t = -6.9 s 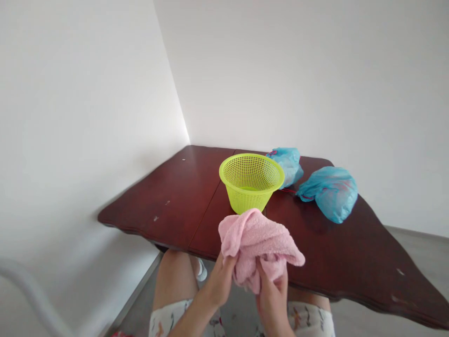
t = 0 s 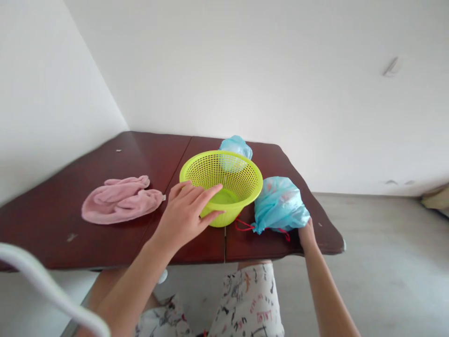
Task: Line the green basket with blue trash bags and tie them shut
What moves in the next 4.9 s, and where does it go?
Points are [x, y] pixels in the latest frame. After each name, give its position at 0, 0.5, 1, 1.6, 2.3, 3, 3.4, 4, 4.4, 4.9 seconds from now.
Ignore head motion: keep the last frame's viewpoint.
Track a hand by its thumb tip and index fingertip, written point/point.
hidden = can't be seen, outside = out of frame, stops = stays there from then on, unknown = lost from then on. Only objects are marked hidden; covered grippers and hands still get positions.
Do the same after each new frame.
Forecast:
green plastic basket: [222, 187] [201, 173] stops
blue trash bag with red drawstring: hidden [277, 206] [275, 208] [271, 206] [268, 205] [268, 209] [269, 208] [268, 209] [268, 209] [265, 213]
left hand: [219, 209]/[221, 187] [230, 226]/[233, 223] [246, 220]/[241, 223] [244, 227]/[240, 216] [242, 224]/[236, 214] [240, 220]/[237, 219] [226, 207]/[227, 212] [241, 229]/[233, 222] [247, 238]/[242, 234] [227, 210]/[223, 220]

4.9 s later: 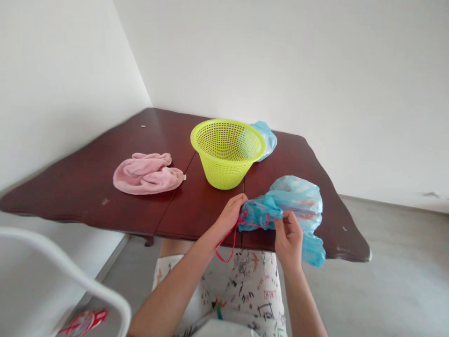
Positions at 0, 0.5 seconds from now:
left hand: [250, 198]/[243, 207] [266, 218]/[263, 223]
right hand: [277, 213]/[275, 220] [288, 212]/[284, 207]

